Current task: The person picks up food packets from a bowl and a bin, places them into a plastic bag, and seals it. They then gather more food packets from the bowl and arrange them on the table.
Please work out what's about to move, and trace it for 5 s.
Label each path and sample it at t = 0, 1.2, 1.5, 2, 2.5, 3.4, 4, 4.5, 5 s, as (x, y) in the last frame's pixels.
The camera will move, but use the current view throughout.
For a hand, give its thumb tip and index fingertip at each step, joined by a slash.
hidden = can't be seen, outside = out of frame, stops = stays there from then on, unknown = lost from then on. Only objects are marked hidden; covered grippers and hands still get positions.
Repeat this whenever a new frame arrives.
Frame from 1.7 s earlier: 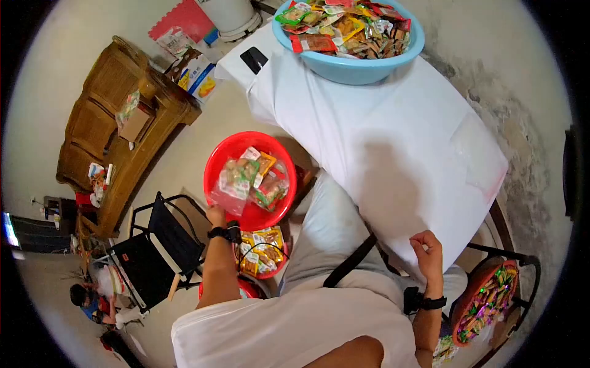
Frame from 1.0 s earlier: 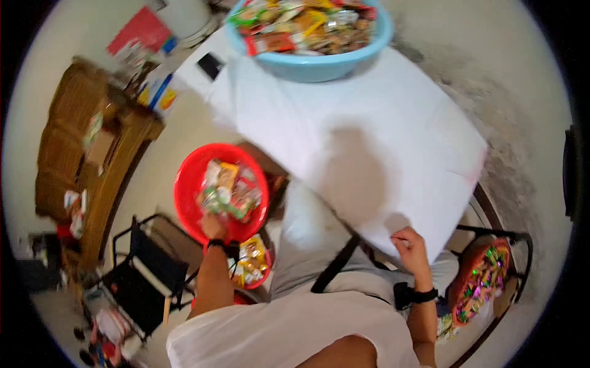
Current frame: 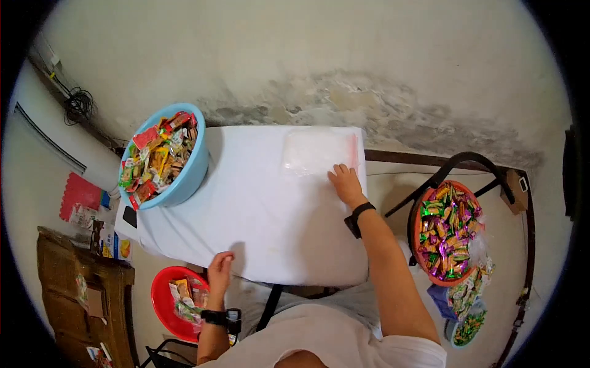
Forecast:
clear zip bag: (320, 158) (297, 212) (299, 212) (296, 214) (284, 206) (288, 224) (296, 218) (288, 222) (281, 234)
red snack packet: (143, 194) (143, 194) (143, 194) (143, 194) (143, 194) (143, 194) (145, 193) (256, 264) (271, 255)
left hand: (229, 256)/(231, 254) (270, 226)/(273, 228) (269, 229)/(272, 231) (279, 233)/(279, 233) (279, 236)/(277, 232) (218, 220)/(214, 216) (139, 203)/(141, 205) (235, 269)/(235, 272) (273, 263)/(273, 255)
right hand: (336, 179)/(333, 174) (294, 239)/(297, 237) (293, 236)/(297, 236) (291, 236)/(294, 234) (289, 243)/(289, 243) (300, 232)/(300, 232) (296, 238)/(298, 236) (283, 240)/(285, 238) (269, 255)/(271, 252)

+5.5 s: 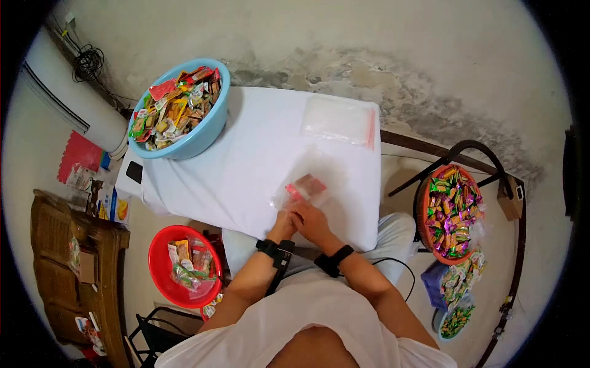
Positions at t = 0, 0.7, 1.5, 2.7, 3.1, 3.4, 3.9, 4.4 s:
clear zip bag: (311, 184) (318, 180) (295, 179) stops
red snack packet: (306, 189) (310, 188) (291, 169) (290, 174) (294, 168) stops
left hand: (298, 204)/(301, 193) (302, 190)/(308, 182) (291, 175)/(291, 171) (298, 195)/(299, 190) (297, 189)/(306, 183) (273, 206)/(283, 201) (186, 120)/(183, 120) (159, 121)/(159, 115)
right hand: (293, 213)/(292, 208) (296, 205)/(297, 202) (288, 208)/(289, 204) (289, 193)/(288, 189) (289, 193)/(289, 190) (292, 194)/(292, 191) (294, 203)/(294, 200) (295, 203)/(294, 199)

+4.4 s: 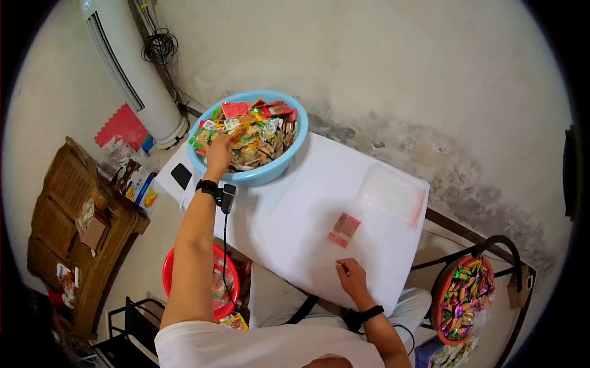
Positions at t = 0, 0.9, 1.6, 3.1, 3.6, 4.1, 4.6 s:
yellow snack packet: (234, 135) (313, 278) (349, 256) (361, 247) stops
green snack packet: hidden hidden hidden hidden (246, 137) (237, 148) (292, 261)
left hand: (229, 143)/(230, 137) (301, 278)/(300, 264) (337, 257)/(343, 245) (248, 155)/(248, 151) (246, 130)/(247, 131) (220, 151)/(224, 147) (269, 245)/(268, 245)
right hand: (339, 264)/(339, 261) (337, 267)/(337, 264) (329, 272)/(330, 268) (350, 265)/(350, 263) (348, 262)/(349, 260) (343, 264)/(345, 263) (335, 269)/(337, 268)

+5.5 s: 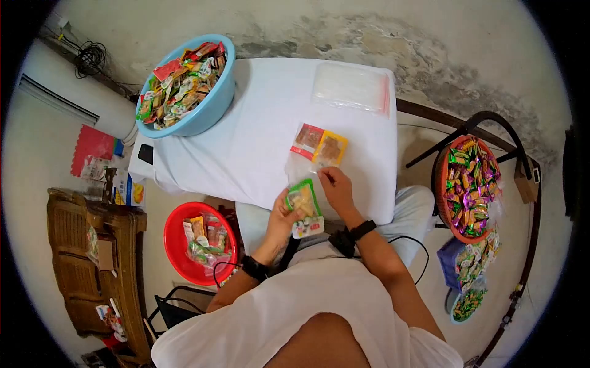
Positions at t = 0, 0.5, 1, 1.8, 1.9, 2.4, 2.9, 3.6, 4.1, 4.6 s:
green snack packet: (304, 208) (303, 202) (316, 165) (332, 154) (333, 154) (335, 146) stops
yellow snack packet: hidden hidden hidden hidden hidden hidden hidden (180, 89) (175, 82) (292, 190)
left hand: (301, 210)/(289, 189) (298, 200)/(291, 182) (309, 176)/(302, 154) (317, 169)/(322, 162) (317, 168)/(323, 161) (326, 168)/(330, 162) (231, 136)/(237, 130) (179, 86)/(182, 87) (154, 97)/(156, 91) (289, 195)/(286, 184)
right hand: (321, 172)/(322, 172) (312, 182)/(312, 178) (307, 184)/(307, 180) (310, 183)/(310, 178) (311, 183)/(311, 178) (317, 176)/(316, 173) (317, 175)/(317, 174) (314, 173)/(315, 170) (312, 177)/(313, 175) (312, 176)/(315, 176)

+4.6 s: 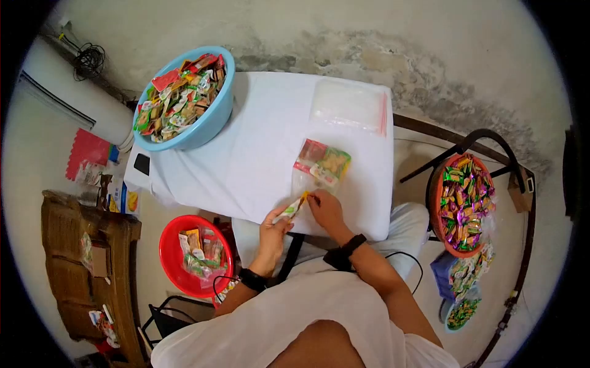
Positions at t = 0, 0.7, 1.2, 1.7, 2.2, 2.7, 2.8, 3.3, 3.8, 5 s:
yellow snack packet: (290, 210) (294, 225) (296, 210) (305, 176) (309, 165) (318, 159) stops
left hand: (287, 214)/(284, 203) (278, 231)/(285, 226) (290, 218)/(292, 208) (300, 193)/(305, 184) (305, 175)/(303, 169) (312, 166)/(309, 161) (313, 166)/(311, 161) (313, 172)/(313, 165) (200, 128)/(198, 122) (178, 120)/(173, 111)

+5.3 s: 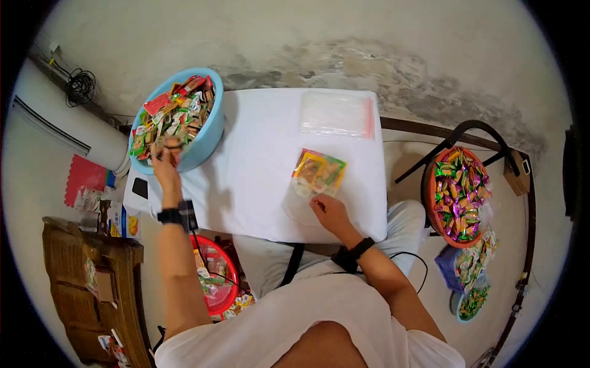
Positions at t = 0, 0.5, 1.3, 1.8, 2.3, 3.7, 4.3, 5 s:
brown snack packet: (168, 148) (294, 211) (304, 193) (314, 186) (320, 183) (324, 176) stops
green snack packet: hidden hidden hidden hidden hidden (161, 132) (161, 138) (293, 217)
left hand: (165, 146)/(164, 140) (293, 210)/(294, 205) (298, 195)/(297, 187) (308, 186)/(310, 178) (316, 181)/(321, 173) (174, 138)/(175, 140) (151, 142)/(153, 140) (286, 220)/(288, 213)

